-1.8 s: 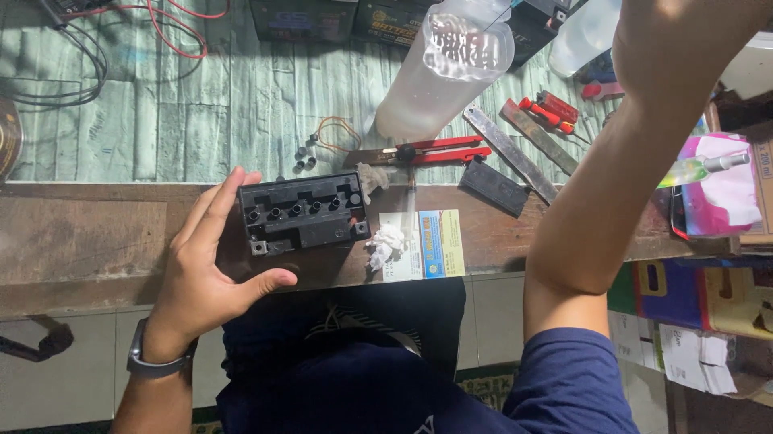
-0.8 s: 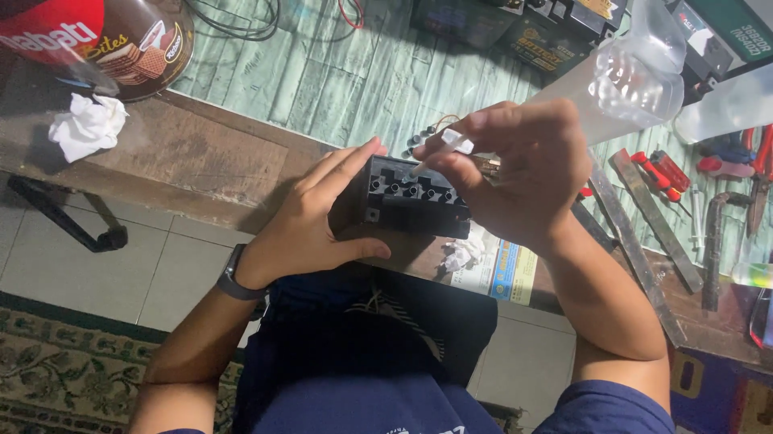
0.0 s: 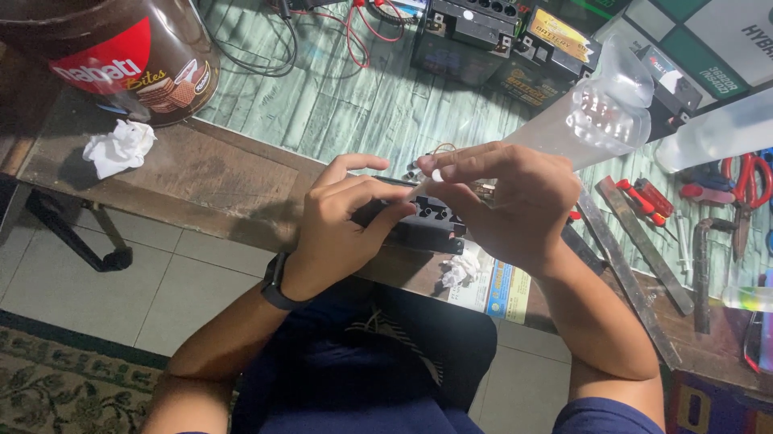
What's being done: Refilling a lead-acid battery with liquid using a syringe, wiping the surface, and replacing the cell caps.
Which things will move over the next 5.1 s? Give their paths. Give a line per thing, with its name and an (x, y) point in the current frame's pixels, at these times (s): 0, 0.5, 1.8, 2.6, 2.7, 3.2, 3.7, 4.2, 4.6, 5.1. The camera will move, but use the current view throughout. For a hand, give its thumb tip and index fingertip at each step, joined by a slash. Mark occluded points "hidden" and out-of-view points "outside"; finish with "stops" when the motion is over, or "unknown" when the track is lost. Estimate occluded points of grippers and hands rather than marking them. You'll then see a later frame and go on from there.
thin plastic syringe: (425, 183) (428, 181) (444, 182) (449, 177) (446, 175) (443, 169) (439, 176) (452, 179) (447, 180) (450, 185)
right hand: (419, 194)/(448, 176) (441, 176)/(474, 166) (416, 207)/(431, 114) (421, 197)/(413, 182) (419, 198)/(419, 177) (420, 196)/(424, 169) (418, 200)/(425, 184) (421, 203)/(425, 173) (424, 202)/(424, 165) (427, 203)/(437, 181)

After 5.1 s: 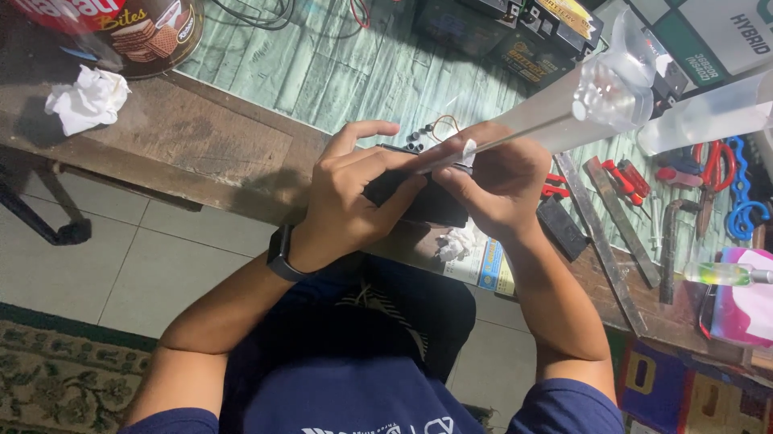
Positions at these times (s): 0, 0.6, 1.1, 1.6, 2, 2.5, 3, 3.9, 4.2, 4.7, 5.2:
thin plastic syringe: (466, 153) (462, 148) (463, 148) (464, 142) (466, 147) (453, 140) (453, 140) (456, 139) stops
right hand: (441, 171)/(453, 148) (439, 167)/(443, 148) (432, 170)/(439, 151) (426, 172)/(434, 126) (428, 172)/(434, 127) (426, 167)/(432, 134) (426, 168)/(430, 135) (420, 170)/(429, 129) (423, 174)/(428, 131) (421, 170)/(426, 137) (420, 171)/(429, 141)

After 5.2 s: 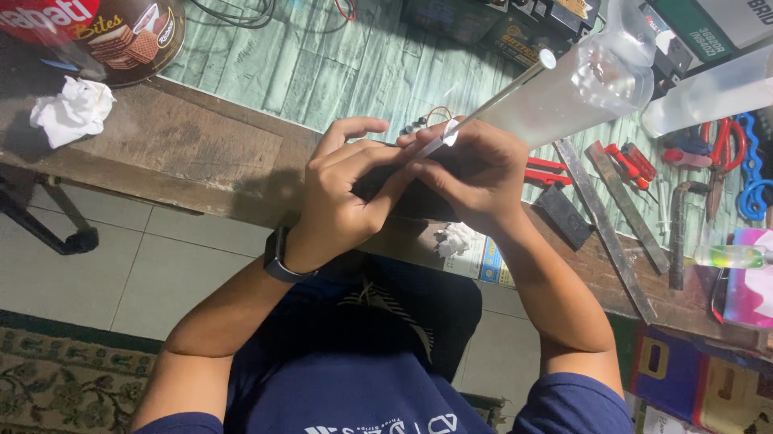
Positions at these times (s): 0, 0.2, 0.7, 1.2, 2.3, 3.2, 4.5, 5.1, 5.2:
thin plastic syringe: (449, 134) (451, 137) (454, 136) (453, 138) (450, 139) (451, 148) (452, 159) (450, 146) (449, 143)

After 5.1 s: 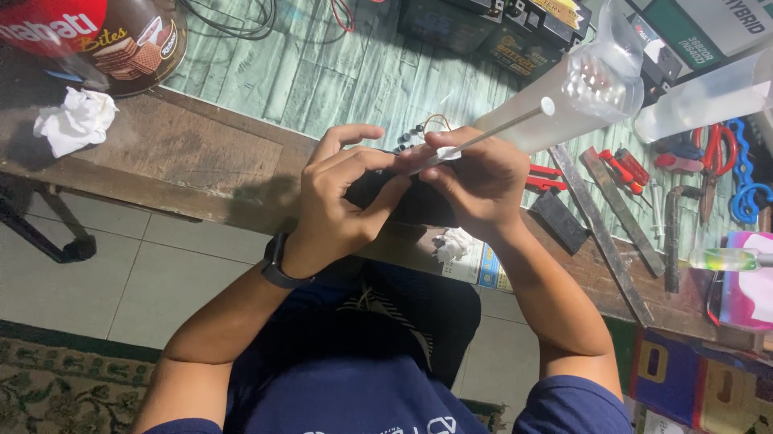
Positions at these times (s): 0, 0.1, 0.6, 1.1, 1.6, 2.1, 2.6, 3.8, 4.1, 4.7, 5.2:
thin plastic syringe: (448, 153) (447, 150) (448, 153) (508, 133) (766, 97) (768, 108) outside outside outside (756, 109) (745, 106)
left hand: (406, 178)/(407, 168) (405, 179)/(406, 169) (407, 179)/(405, 168) (399, 181)/(392, 168) (402, 96)/(393, 85) (406, 84)/(403, 72) (403, 83)/(403, 76) stops
right hand: (409, 170)/(419, 142) (407, 167)/(418, 135) (410, 176)/(439, 117) (472, 149)/(556, 91) (732, 91)/outside outside outside outside (771, 103)/outside (737, 108)/outside (725, 109)/outside

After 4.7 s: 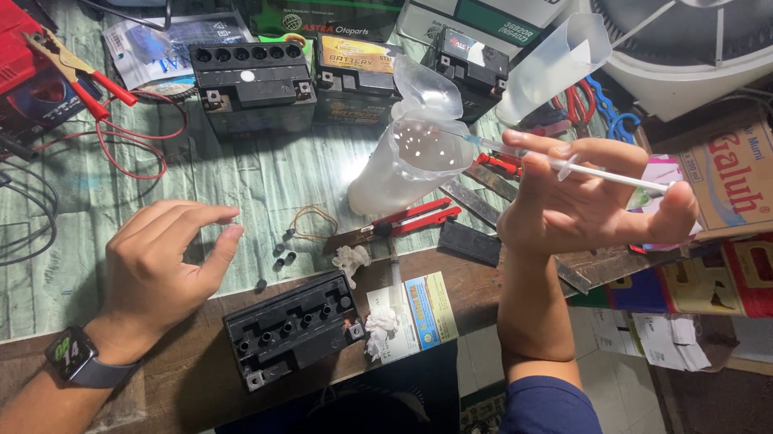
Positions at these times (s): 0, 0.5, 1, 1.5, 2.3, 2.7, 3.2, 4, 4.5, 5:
thin plastic syringe: (559, 165) (546, 177) (560, 170) (561, 170) (551, 165) (552, 164) (560, 215) (387, 259) (354, 255) (352, 253)
left hand: (235, 223)/(232, 218) (235, 223)/(233, 219) (235, 223)/(234, 219) (235, 222)/(232, 220) (236, 224)/(233, 222) (235, 224)/(232, 222) (228, 222)/(225, 222) (263, 239)/(256, 238) (281, 270)/(256, 269) (275, 282)/(251, 280)
right hand: (547, 156)/(672, 194) (534, 170)/(640, 211) (544, 162)/(648, 192) (543, 167)/(643, 190) (546, 168)/(614, 182) (560, 170)/(612, 182) (592, 245)/(601, 239) (367, 255)/(380, 253) (344, 247)/(343, 251) (345, 246)/(341, 250)

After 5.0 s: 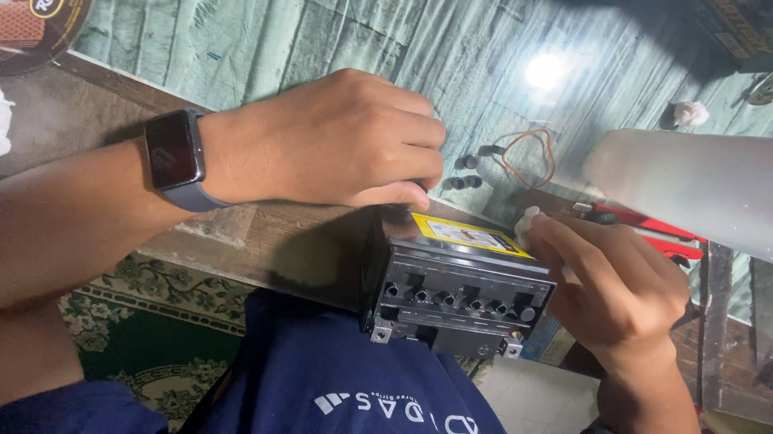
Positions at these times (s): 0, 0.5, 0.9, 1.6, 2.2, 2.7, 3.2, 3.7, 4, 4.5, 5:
thin plastic syringe: (529, 221) (559, 276) (559, 276) hidden hidden hidden hidden hidden hidden hidden hidden
small crumpled white tissue: hidden hidden (514, 340) (503, 326) (313, 361) (321, 342) (353, 395) (378, 322) (311, 375) (302, 407) (322, 384)
left hand: (428, 202)/(405, 181) (431, 193)/(428, 177) (441, 179)/(436, 160) (361, 373)/(470, 248) (293, 345)/(428, 232) (274, 366)/(418, 245) (276, 308)/(417, 190) (269, 351)/(399, 213) (287, 350)/(401, 220) (266, 347)/(419, 215) (270, 341)/(428, 228)
right hand: (544, 222)/(535, 223) (610, 244)/(624, 268) (492, 336)/(521, 319) (531, 322)/(524, 321) (362, 366)/(340, 349) (351, 366)/(353, 342) (404, 386)/(378, 398) (441, 356)/(385, 332) (339, 363)/(319, 378) (338, 373)/(306, 382) (373, 356)/(351, 400)

